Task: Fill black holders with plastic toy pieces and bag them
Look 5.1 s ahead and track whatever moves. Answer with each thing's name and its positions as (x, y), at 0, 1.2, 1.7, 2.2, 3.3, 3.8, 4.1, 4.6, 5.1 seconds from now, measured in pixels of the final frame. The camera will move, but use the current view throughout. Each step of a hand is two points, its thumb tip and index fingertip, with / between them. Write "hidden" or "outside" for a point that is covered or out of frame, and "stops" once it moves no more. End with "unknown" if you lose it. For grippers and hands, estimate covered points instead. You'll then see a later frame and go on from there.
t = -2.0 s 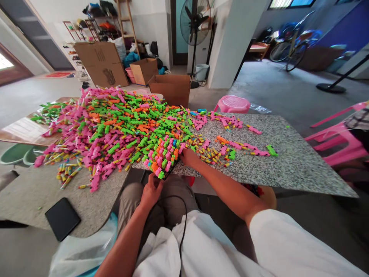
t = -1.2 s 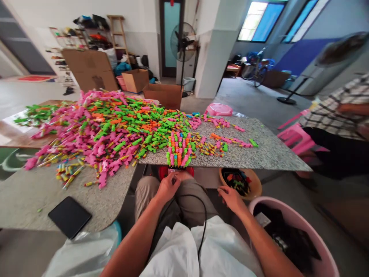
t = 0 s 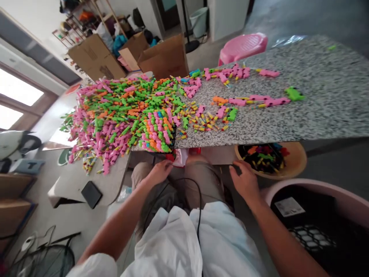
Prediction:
clear plastic bag: (179, 158) hidden (154, 177) (134, 177) (147, 187) (149, 204) (143, 203) (160, 203) (80, 147)
right hand: (232, 167)/(233, 163) (221, 181)/(218, 181) (199, 179)/(199, 175) (166, 171)/(161, 170) (172, 180)/(178, 186) (151, 185)/(165, 201) (165, 197)/(182, 209) (201, 160)/(214, 175) (172, 155)/(174, 156)

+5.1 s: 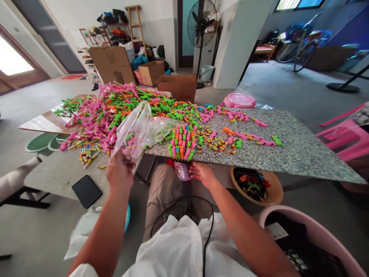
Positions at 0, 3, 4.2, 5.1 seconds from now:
black holder filled with colorful toys: (182, 144) (168, 221) (185, 211) (188, 209)
clear plastic bag: (141, 131) (175, 173) (181, 158) (190, 163)
right hand: (193, 162)/(193, 163) (185, 190)/(187, 202) (195, 177)/(195, 172) (205, 190)/(206, 189)

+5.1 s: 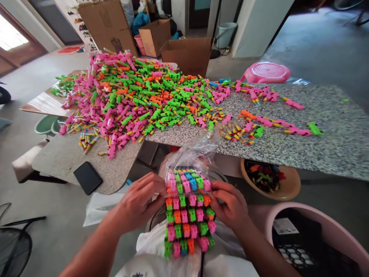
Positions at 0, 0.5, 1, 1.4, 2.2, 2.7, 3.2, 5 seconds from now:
black holder filled with colorful toys: (189, 213) (190, 216) (190, 203) (192, 203) (187, 207) (188, 211) (189, 208) outside
clear plastic bag: (195, 160) (200, 146) (191, 148) (195, 145) (189, 153) (193, 152) (196, 158) outside
left hand: (162, 195)/(165, 196) (163, 213)/(166, 219) (167, 175)/(169, 170) (166, 179)/(167, 179) (162, 185)/(164, 185) (165, 208)/(168, 209) (169, 233)/(173, 234) unknown
right hand: (211, 193)/(213, 195) (215, 207)/(214, 208) (208, 194)/(208, 194) (211, 193)/(211, 194) (205, 200)/(206, 201) (209, 208)/(210, 212) (215, 221)/(216, 224) outside

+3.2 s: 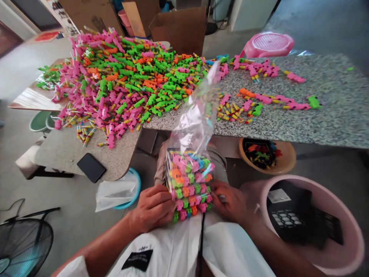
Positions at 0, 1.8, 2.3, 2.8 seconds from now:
black holder filled with colorful toys: (190, 185) outside hidden hidden
clear plastic bag: (193, 138) outside hidden hidden
right hand: (214, 194)/(214, 196) (308, 238)/(299, 232) unknown

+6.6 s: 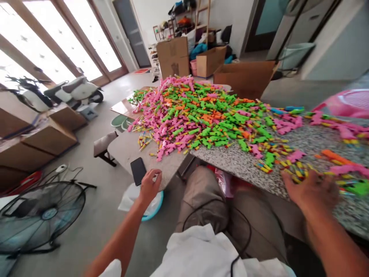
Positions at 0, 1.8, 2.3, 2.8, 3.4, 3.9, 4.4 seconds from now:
black grid holder: hidden outside outside outside (294, 199) (223, 170) (235, 168)
left hand: (159, 175)/(160, 174) (244, 169)/(248, 163) (232, 173)/(228, 162) (256, 173)/(256, 162) (275, 185)/(278, 188) (216, 168)/(209, 157) (226, 167)/(221, 158)

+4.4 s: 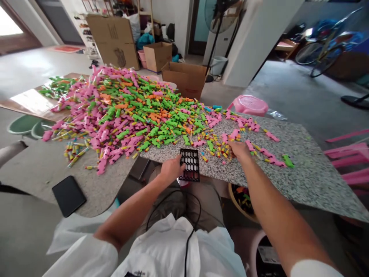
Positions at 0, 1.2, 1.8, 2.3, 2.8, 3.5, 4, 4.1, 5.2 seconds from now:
pink plastic toy piece: (234, 136) (185, 142) (182, 138) stops
pink toy piece with yellow tip: hidden hidden hidden hidden (209, 143) (201, 147) (202, 150) (202, 151) (202, 157)
left hand: (184, 164)/(180, 156) (183, 164)/(180, 156) (194, 151)/(195, 147) (205, 142)/(206, 139) (203, 137)/(210, 133) (188, 126)/(200, 139) (191, 128)/(202, 142) (191, 128)/(202, 142) (201, 149)/(204, 151)
right hand: (225, 141)/(226, 146) (182, 149)/(183, 150) (247, 143)/(245, 144) (237, 141)/(236, 143) (214, 157)/(218, 155) (206, 161)/(205, 157) unknown

